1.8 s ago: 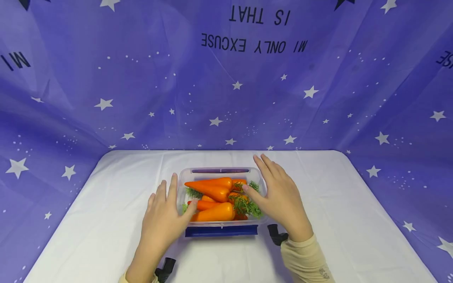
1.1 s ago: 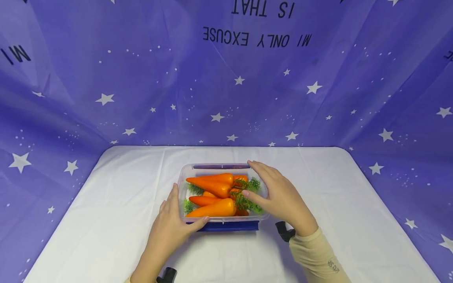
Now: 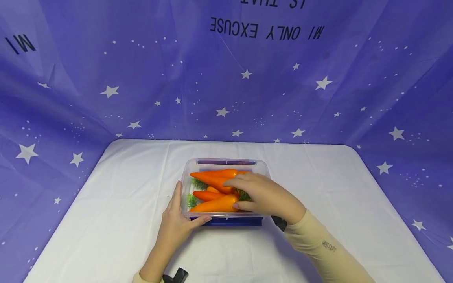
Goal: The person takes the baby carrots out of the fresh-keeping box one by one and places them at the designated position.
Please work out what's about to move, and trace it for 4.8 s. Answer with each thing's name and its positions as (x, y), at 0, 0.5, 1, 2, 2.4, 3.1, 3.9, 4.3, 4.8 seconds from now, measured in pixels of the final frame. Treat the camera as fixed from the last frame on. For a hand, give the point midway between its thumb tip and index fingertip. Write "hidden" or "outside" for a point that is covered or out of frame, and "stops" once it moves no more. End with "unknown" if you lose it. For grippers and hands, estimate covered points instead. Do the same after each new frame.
light orange carrot: (219, 204) (219, 204) (217, 205) (220, 204) (224, 201) (224, 195) (222, 196) (225, 187) (239, 169)
right hand: (228, 198) (226, 204) (223, 205) (219, 204) (221, 199) (225, 195) (219, 199) (222, 189) (236, 171)

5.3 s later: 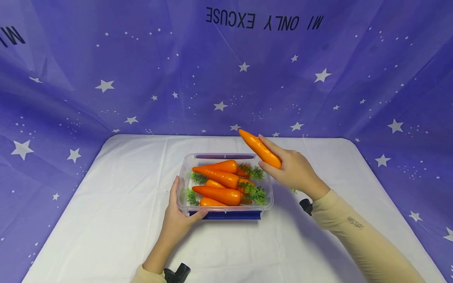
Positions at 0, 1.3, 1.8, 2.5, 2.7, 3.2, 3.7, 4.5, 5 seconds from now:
light orange carrot: (262, 150) (280, 160) (278, 163) (277, 166) stops
right hand: (259, 150) (279, 157) (277, 162) (276, 164) (278, 162) (274, 149) (237, 172) (215, 189) (212, 195)

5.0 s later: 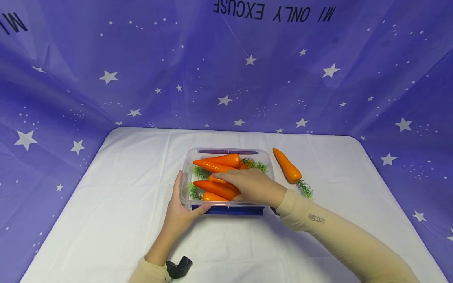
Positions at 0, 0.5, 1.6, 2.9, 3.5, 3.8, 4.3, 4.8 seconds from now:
smooth red-orange carrot: (221, 189) (220, 189) (223, 185) (252, 157) (282, 141) (281, 144) (265, 147) (279, 140)
ridged orange carrot: (217, 168) (217, 168) (217, 168) (217, 168) (264, 178) (262, 177) (249, 180) (252, 180)
right hand: (216, 191) (218, 188) (227, 187) (250, 157) (276, 141) (275, 144) (260, 147) (275, 141)

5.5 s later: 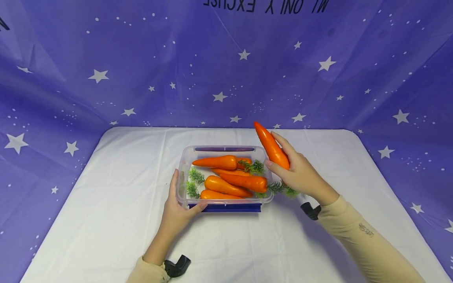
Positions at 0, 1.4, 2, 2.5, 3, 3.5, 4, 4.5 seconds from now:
smooth red-orange carrot: (273, 147) (324, 141) (309, 153) (306, 158) (307, 163) stops
right hand: (268, 147) (318, 139) (305, 151) (302, 157) (305, 150) (276, 149) (241, 168) (236, 177)

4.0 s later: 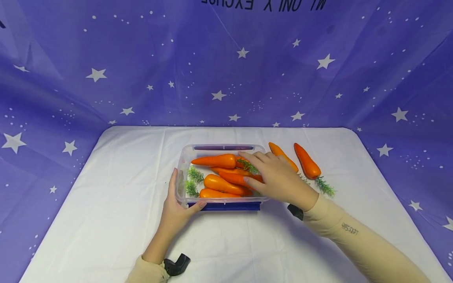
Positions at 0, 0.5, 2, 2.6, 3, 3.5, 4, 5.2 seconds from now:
ridged orange carrot: (242, 179) (239, 179) (236, 170) (244, 155) (262, 147) (298, 137) (323, 143) (312, 151)
right hand: (240, 167) (235, 176) (233, 171) (240, 155) (260, 148) (297, 139) (323, 143) (320, 155)

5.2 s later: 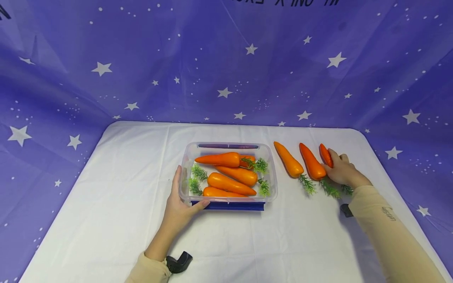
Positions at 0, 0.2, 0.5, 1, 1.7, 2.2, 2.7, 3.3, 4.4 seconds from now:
ridged orange carrot: (326, 156) (333, 165) stops
deep orange carrot: (221, 160) (221, 160) (221, 160) (221, 160) (221, 160) (219, 160) (220, 160) (225, 163) (229, 164)
right hand: (326, 156) (327, 151) (313, 141) (254, 146) (223, 156) (219, 161) (220, 160) (223, 164) (227, 167)

